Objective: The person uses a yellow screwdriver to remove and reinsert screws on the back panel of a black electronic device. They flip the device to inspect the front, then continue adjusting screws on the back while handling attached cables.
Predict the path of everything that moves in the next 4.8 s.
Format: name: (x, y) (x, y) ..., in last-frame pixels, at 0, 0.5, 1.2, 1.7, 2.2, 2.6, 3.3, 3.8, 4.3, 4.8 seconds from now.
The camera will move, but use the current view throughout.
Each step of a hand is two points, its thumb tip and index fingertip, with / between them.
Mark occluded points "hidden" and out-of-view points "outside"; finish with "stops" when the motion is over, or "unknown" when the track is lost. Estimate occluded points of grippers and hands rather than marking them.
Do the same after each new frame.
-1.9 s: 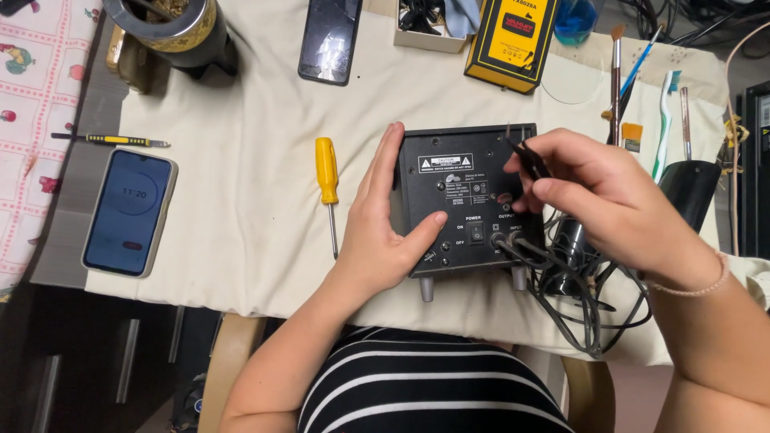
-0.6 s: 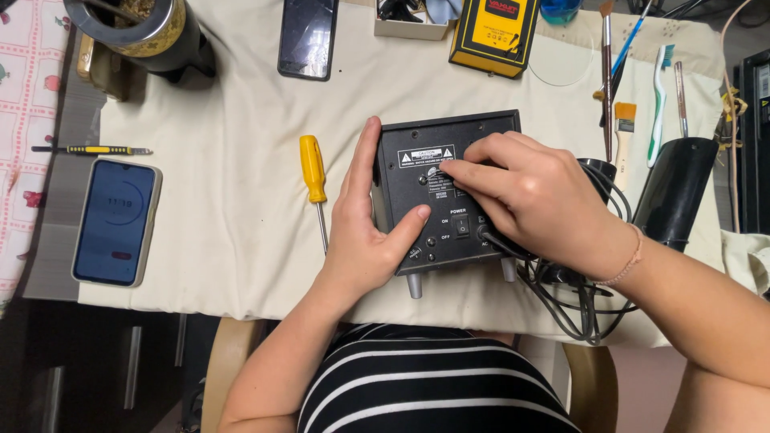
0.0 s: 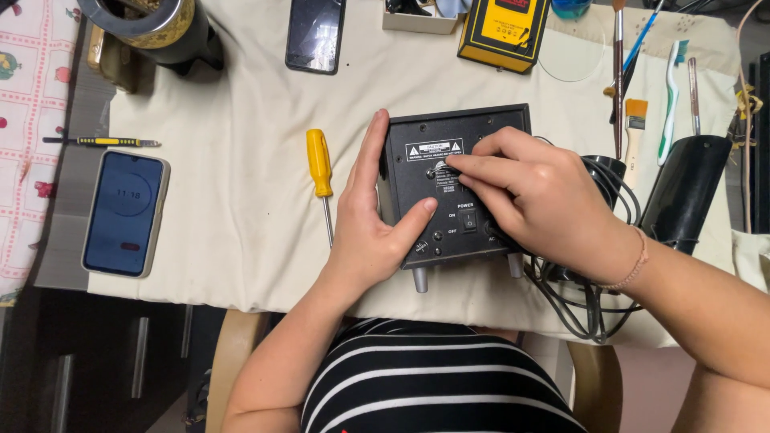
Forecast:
black electronic device: (455, 185) (458, 187) (460, 183) (462, 185) (460, 184) (461, 183) (470, 185) (455, 187) stops
yellow screwdriver: (322, 185) (322, 185) (322, 185) (322, 185) (322, 185) (322, 185) (322, 185) (322, 185) (317, 181) (264, 178)
black tweezers: (452, 170) (461, 171) (617, 133) (624, 148) (603, 149) (584, 142) (552, 112) (563, 134) stops
left hand: (429, 198)/(382, 117) (430, 200)/(385, 116) (408, 172)/(416, 191) (422, 171)/(426, 182) (421, 167)/(426, 166) (434, 164)/(430, 154) (421, 174)/(431, 158) (359, 234)/(330, 163) (318, 187)/(306, 198) (281, 192)/(277, 171)
right hand: (472, 175)/(450, 160) (473, 176)/(454, 159) (628, 136)/(623, 120) (632, 151)/(626, 138) (607, 150)/(599, 139) (590, 143)/(582, 133) (556, 107)/(548, 83) (435, 275)/(404, 228) (534, 244)/(534, 217) (518, 221)/(500, 180)

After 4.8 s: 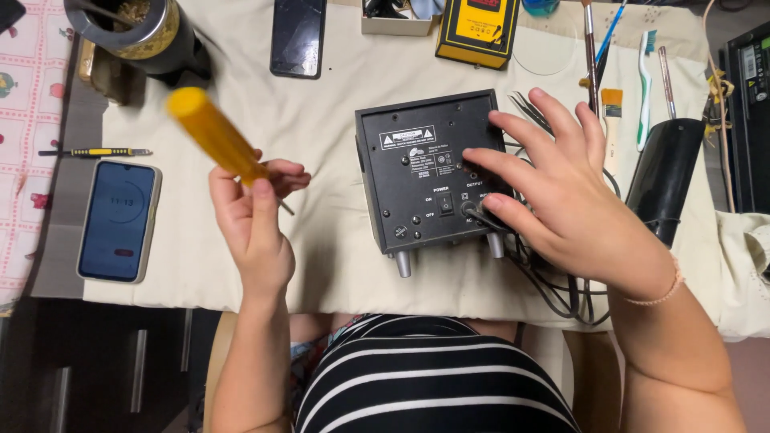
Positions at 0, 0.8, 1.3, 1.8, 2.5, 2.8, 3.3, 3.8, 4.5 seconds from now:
black electronic device: (433, 172) (432, 171) (433, 170) (433, 170) (432, 170) (432, 170) (431, 171) (434, 171) (377, 184)
yellow screwdriver: (235, 156) (318, 181) (336, 178) (321, 175) (323, 164) (322, 166) (333, 172) (337, 175) (409, 215)
left hand: (261, 180)/(256, 162) (360, 201)/(353, 162) (367, 201)/(366, 166) (361, 202)/(360, 161) (358, 196)/(354, 154) (359, 195)/(355, 154) (365, 197)/(361, 159) (370, 201)/(366, 162) (404, 224)/(400, 188)
right hand: (490, 197)/(472, 160) (495, 164)/(469, 152) (508, 177)/(465, 165) (509, 176)/(466, 165) (511, 175)/(467, 166) (512, 175)/(468, 166) (508, 173)/(468, 165) (509, 175)/(469, 167) (364, 209)/(422, 164)

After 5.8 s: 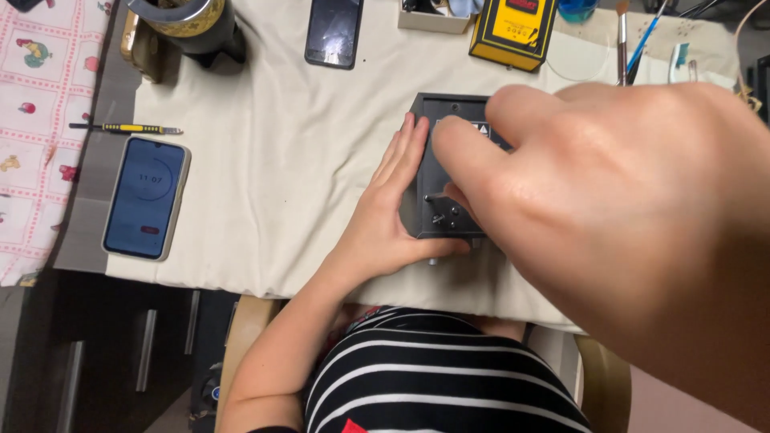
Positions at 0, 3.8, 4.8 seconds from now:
black electronic device: (448, 174) (443, 219) (441, 231)
left hand: (468, 252)/(423, 120) (423, 186)/(431, 186) (421, 193)/(428, 189)

